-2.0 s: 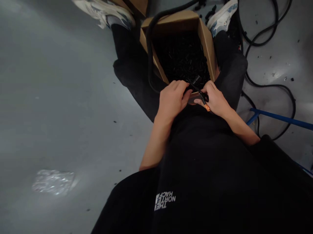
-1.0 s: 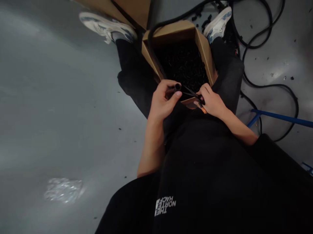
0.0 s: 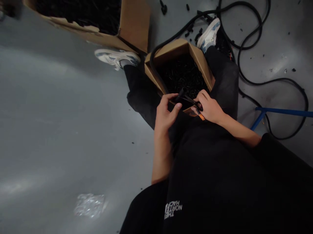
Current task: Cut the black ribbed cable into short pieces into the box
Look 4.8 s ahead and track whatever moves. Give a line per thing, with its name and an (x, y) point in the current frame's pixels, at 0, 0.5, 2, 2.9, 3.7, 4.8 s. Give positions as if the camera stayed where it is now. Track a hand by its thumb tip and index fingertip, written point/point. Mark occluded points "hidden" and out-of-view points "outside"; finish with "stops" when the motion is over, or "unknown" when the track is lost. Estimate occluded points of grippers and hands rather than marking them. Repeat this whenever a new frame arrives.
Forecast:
black ribbed cable: (153, 60) (159, 64) (159, 64) (169, 67) (157, 71) (162, 70)
orange-handled scissors: (195, 105) (196, 108) (196, 109) (199, 115) (195, 109) (200, 110)
left hand: (181, 103)/(177, 95) (184, 105)/(184, 104) (182, 106)/(179, 97) (185, 115)/(186, 117) (188, 104)/(185, 104) (187, 106)/(188, 106)
right hand: (193, 108)/(193, 102) (190, 109)/(194, 103) (191, 110)/(194, 104) (192, 116)/(193, 109) (189, 112)/(193, 105) (193, 112)/(195, 105)

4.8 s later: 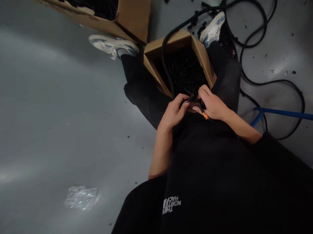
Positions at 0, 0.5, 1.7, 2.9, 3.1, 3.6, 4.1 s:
black ribbed cable: (164, 62) (169, 59) (166, 55) (170, 64) (170, 63) (183, 57) (191, 61)
orange-handled scissors: (201, 107) (199, 106) (197, 104) (195, 104) (197, 102) (196, 104) (199, 107)
left hand: (189, 102)/(189, 102) (183, 101)/(184, 104) (180, 99)/(177, 90) (189, 99)/(183, 100) (185, 96)/(178, 96) (184, 101)/(180, 91) (189, 105)/(185, 104)
right hand: (193, 108)/(196, 101) (192, 111)/(195, 101) (192, 107)/(194, 100) (186, 107)/(192, 99) (190, 106)/(194, 98) stops

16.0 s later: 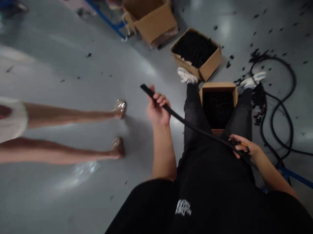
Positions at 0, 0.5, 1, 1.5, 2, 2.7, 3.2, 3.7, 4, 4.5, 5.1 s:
black ribbed cable: (188, 124) (190, 123) (177, 124) (157, 124) (170, 129) (172, 126) (180, 117) (184, 128) (184, 126) (181, 128) (182, 121)
orange-handled scissors: hidden (234, 141) (242, 137) (235, 134) (224, 134) (224, 134) (224, 133) (222, 128) stops
left hand: (144, 92)/(159, 92) (157, 99)/(166, 101) unknown

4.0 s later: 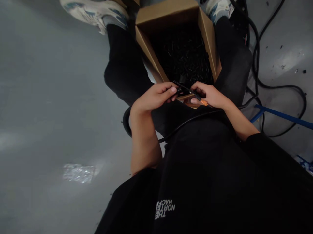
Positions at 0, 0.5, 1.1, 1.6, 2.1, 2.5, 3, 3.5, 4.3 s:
black ribbed cable: (126, 121) (128, 121) (116, 112) (133, 122) (133, 129) (134, 126) (130, 121) (131, 122) (124, 121)
orange-handled scissors: (196, 95) (198, 93) (197, 98) (199, 103) (197, 101) (196, 96) (196, 96) (197, 102) (197, 97)
left hand: (181, 90)/(177, 98) (174, 82)/(168, 80) (185, 91)/(183, 87) (186, 97)/(182, 97) (185, 97)/(183, 102) (173, 87)/(171, 82) (184, 88)/(178, 87) (186, 97)/(181, 97) (183, 94)/(175, 87)

